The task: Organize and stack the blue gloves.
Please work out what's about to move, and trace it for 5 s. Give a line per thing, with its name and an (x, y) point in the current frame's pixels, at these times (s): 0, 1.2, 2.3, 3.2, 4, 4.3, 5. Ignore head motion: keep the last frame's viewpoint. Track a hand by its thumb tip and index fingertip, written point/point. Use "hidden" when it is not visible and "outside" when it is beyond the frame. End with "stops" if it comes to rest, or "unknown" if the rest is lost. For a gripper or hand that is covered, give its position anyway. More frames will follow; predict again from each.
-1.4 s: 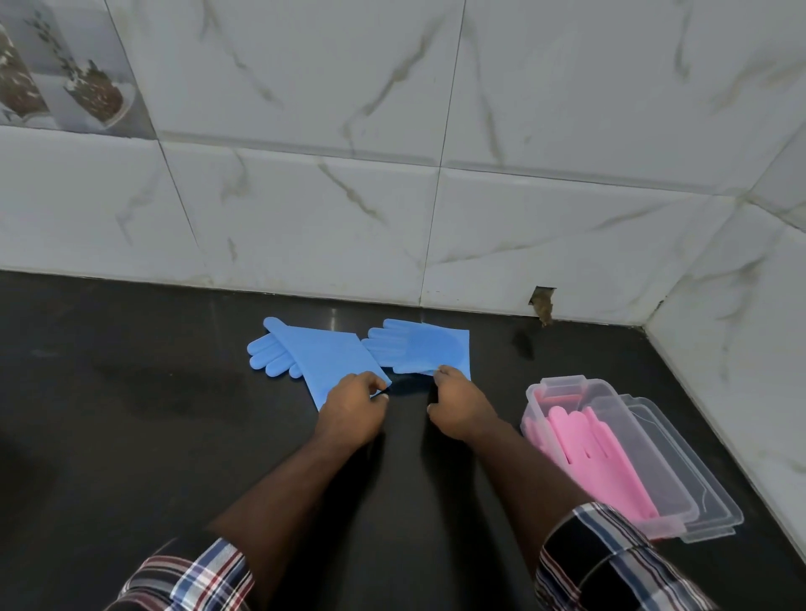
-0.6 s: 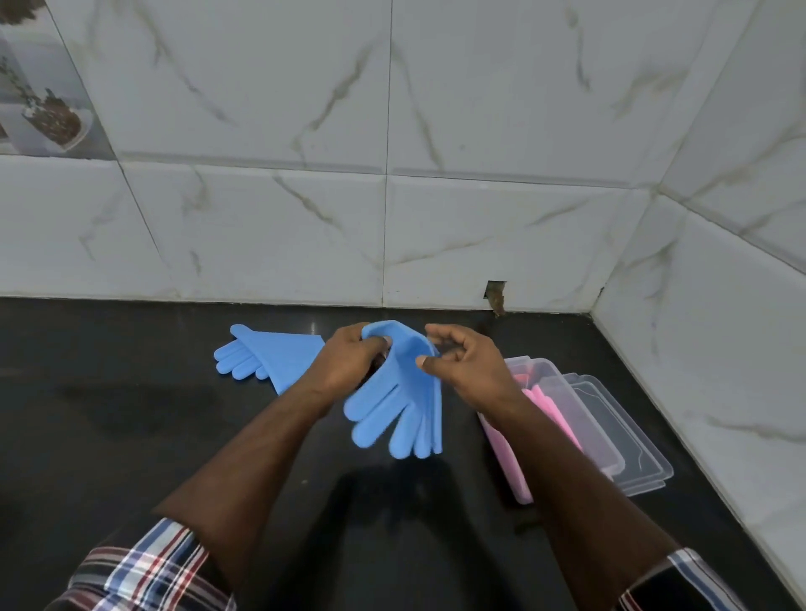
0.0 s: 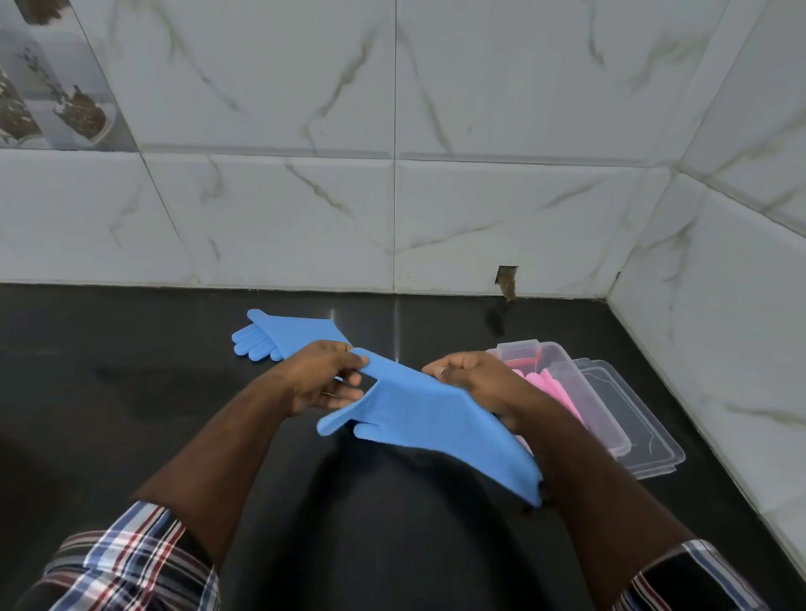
blue rubber glove: (428, 416) (404, 432) (390, 451) stops
blue rubber glove: (290, 335) (290, 335) (290, 335) (290, 335) (301, 333) (369, 354) (379, 383)
left hand: (368, 363)/(363, 369) (368, 428)/(357, 435) (348, 472)/(345, 470) (326, 366)/(327, 371) (342, 332)/(346, 339) (380, 322)/(394, 335) (345, 371)/(369, 353)
right hand: (438, 377)/(425, 383) (467, 443)/(460, 417) (423, 465)/(429, 467) (408, 448)/(416, 449) (405, 445)/(414, 445) (396, 388)/(421, 337) (432, 371)/(408, 375)

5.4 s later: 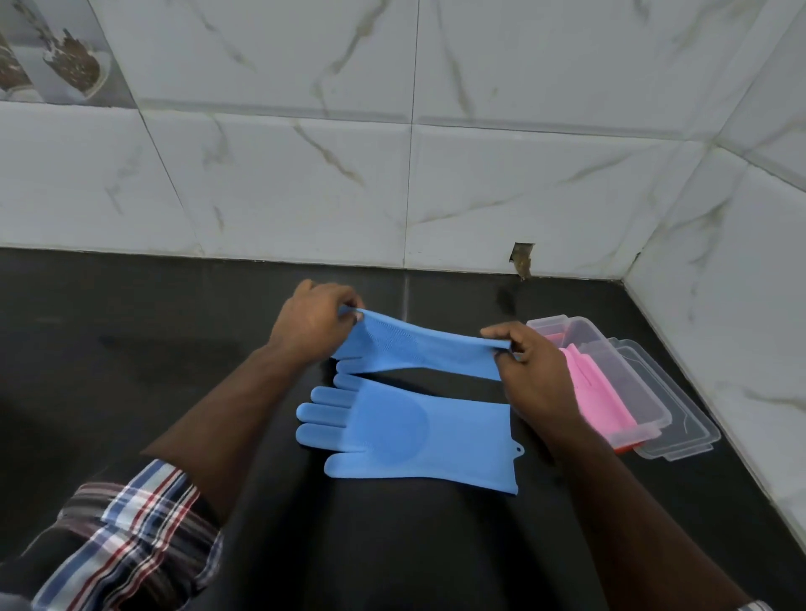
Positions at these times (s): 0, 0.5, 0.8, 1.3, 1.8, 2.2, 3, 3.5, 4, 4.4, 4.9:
blue rubber glove: (413, 346) (403, 420) (402, 412) (403, 395) (409, 379) (408, 408) (410, 407) (408, 406) (410, 414) (406, 414) (404, 411)
left hand: (356, 312)/(358, 312) (324, 398)/(310, 388) (321, 400)/(305, 383) (348, 418)/(348, 400) (347, 387)/(353, 388) (348, 442)/(354, 419) (347, 454)/(349, 428) (338, 437)/(339, 438) (340, 436)/(336, 444) (310, 402)/(303, 410) (297, 410)/(293, 418)
right hand: (503, 349)/(484, 332) (473, 465)/(459, 433) (462, 454)/(449, 428) (472, 429)/(467, 424) (494, 391)/(489, 379) (488, 440)/(479, 420) (491, 453)/(484, 428) (502, 439)/(493, 440) (497, 434)/(491, 420) (501, 397)/(504, 375) (504, 391)/(515, 373)

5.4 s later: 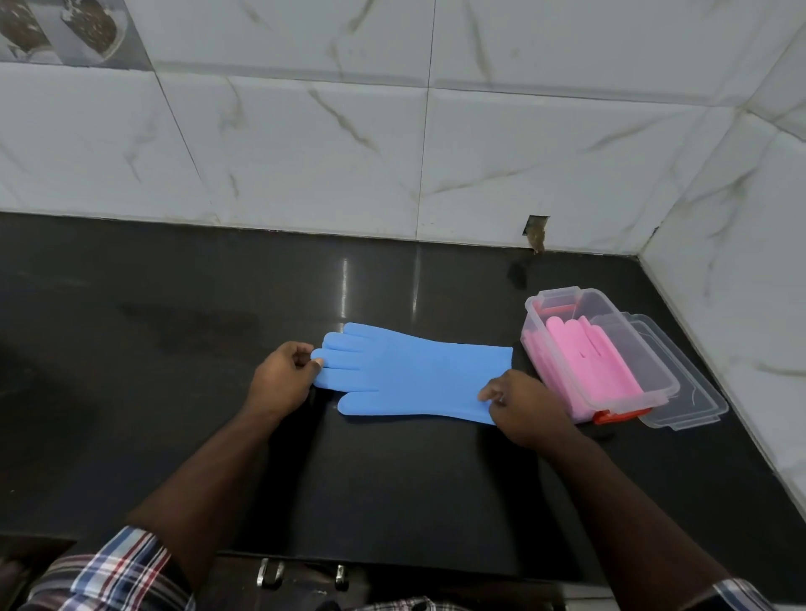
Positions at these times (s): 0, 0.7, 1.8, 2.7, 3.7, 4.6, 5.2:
blue rubber glove: (413, 374) (414, 375) (421, 377) (426, 376) (428, 379) (431, 373) (407, 370)
left hand: (315, 358)/(311, 352) (320, 350)/(317, 353) (407, 391)/(406, 339) (410, 398)/(409, 340) (418, 408)/(423, 343) (416, 412)/(420, 342) (436, 317)/(426, 311)
right hand: (499, 400)/(480, 394) (481, 410)/(482, 397) (494, 369)/(513, 337) (500, 376)/(510, 335) (487, 406)/(494, 356) (479, 380)/(486, 308) (441, 365)/(448, 288)

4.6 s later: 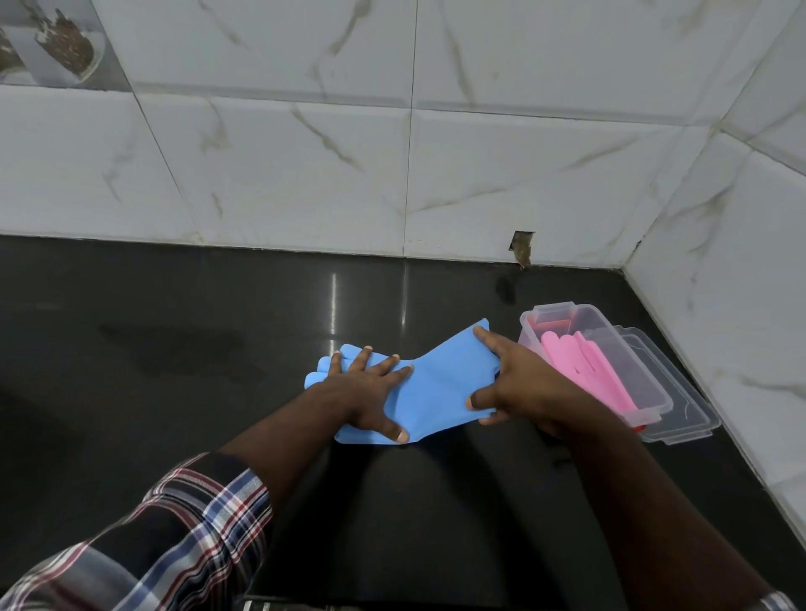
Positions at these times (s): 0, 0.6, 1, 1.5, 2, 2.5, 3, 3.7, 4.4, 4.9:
blue rubber glove: (419, 396) (395, 395) (394, 411) (389, 397) (357, 389) (356, 386) (354, 388) (350, 389) (359, 392) (359, 392)
left hand: (406, 436)/(409, 362) (423, 340)/(413, 333) (436, 348)/(435, 354) (405, 328)/(405, 350) (306, 375)/(305, 394) (324, 364)/(324, 373) (317, 371)/(306, 396) (303, 369)/(306, 390) (349, 377)/(339, 345) (345, 380)/(336, 347)
right hand: (468, 403)/(473, 328) (429, 389)/(435, 310) (430, 391)/(412, 336) (405, 365)/(421, 288) (387, 400)/(397, 366) (390, 395)/(399, 366) (387, 396)/(393, 369) (391, 394)/(392, 369) (387, 395)/(390, 369) (379, 376)/(390, 379)

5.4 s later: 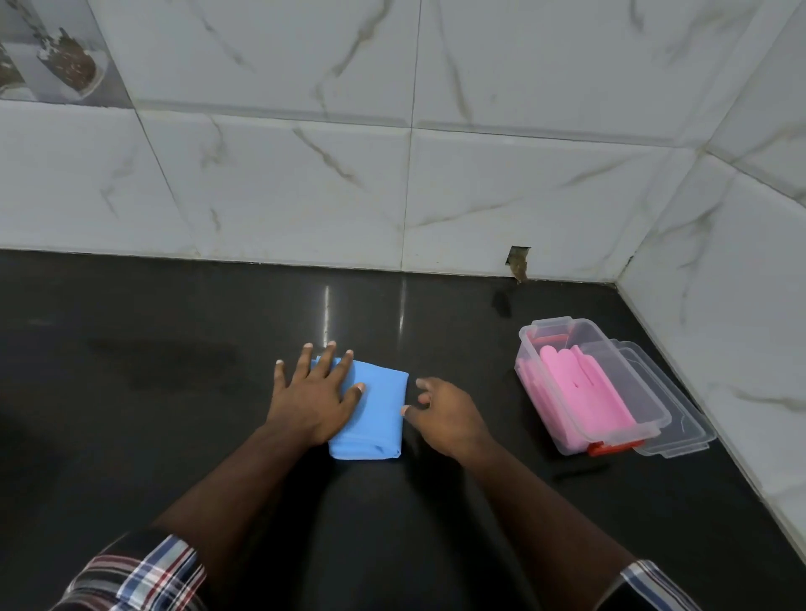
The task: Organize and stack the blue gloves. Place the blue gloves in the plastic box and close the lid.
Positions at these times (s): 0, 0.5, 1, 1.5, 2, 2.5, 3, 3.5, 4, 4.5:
blue rubber glove: (365, 408) (346, 408) (357, 409) (365, 405) (354, 413) (352, 359) (327, 371) (384, 390) (477, 376) (478, 372)
clear plastic box with red latches: (589, 387) (596, 385) (503, 389) (490, 389) stops
left hand: (358, 379)/(349, 346) (414, 381)/(406, 349) (387, 384)/(381, 354) (350, 391)/(339, 363) (333, 402)/(326, 369) (323, 331)/(334, 354) (308, 349)/(323, 347) (348, 352)/(368, 343) (437, 339)/(437, 332) (460, 343)/(447, 337)
right hand: (408, 408)/(420, 384) (535, 385)/(526, 362) (440, 383)/(434, 347) (370, 415)/(394, 396) (345, 409)/(352, 403) (367, 365)/(366, 328) (324, 426)/(326, 370) (418, 347)/(411, 346) (503, 330)/(502, 317) (502, 344)/(501, 328)

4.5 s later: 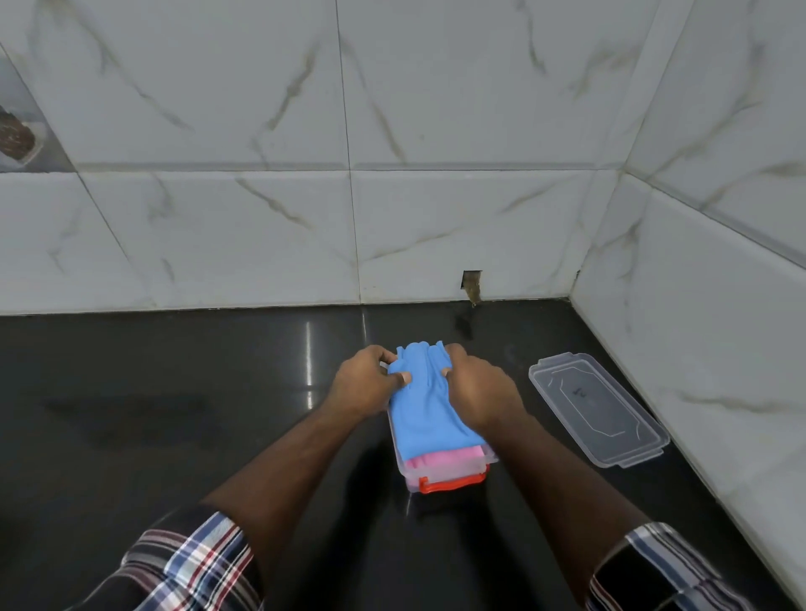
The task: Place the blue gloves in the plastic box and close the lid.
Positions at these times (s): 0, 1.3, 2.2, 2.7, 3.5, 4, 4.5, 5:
blue rubber glove: (428, 401) (439, 415) (432, 416) (438, 415) (425, 412) (385, 399) (395, 401) (410, 421)
clear plastic box with red latches: (441, 443) (441, 443) (441, 443) (437, 426) (420, 427) (383, 425) (389, 426) (394, 427)
left hand: (407, 373)/(395, 368) (423, 442)/(415, 414) (421, 436)/(400, 408) (425, 436)/(402, 409) (413, 434)/(394, 420) (421, 442)/(404, 443) (390, 428)/(392, 436) (410, 395)/(410, 406)
right hand: (449, 370)/(449, 353) (465, 442)/(456, 402) (445, 432)/(451, 407) (462, 416)/(454, 398) (452, 396)/(451, 394) (415, 389)/(402, 380) (427, 425)/(417, 423) (461, 385)/(451, 385)

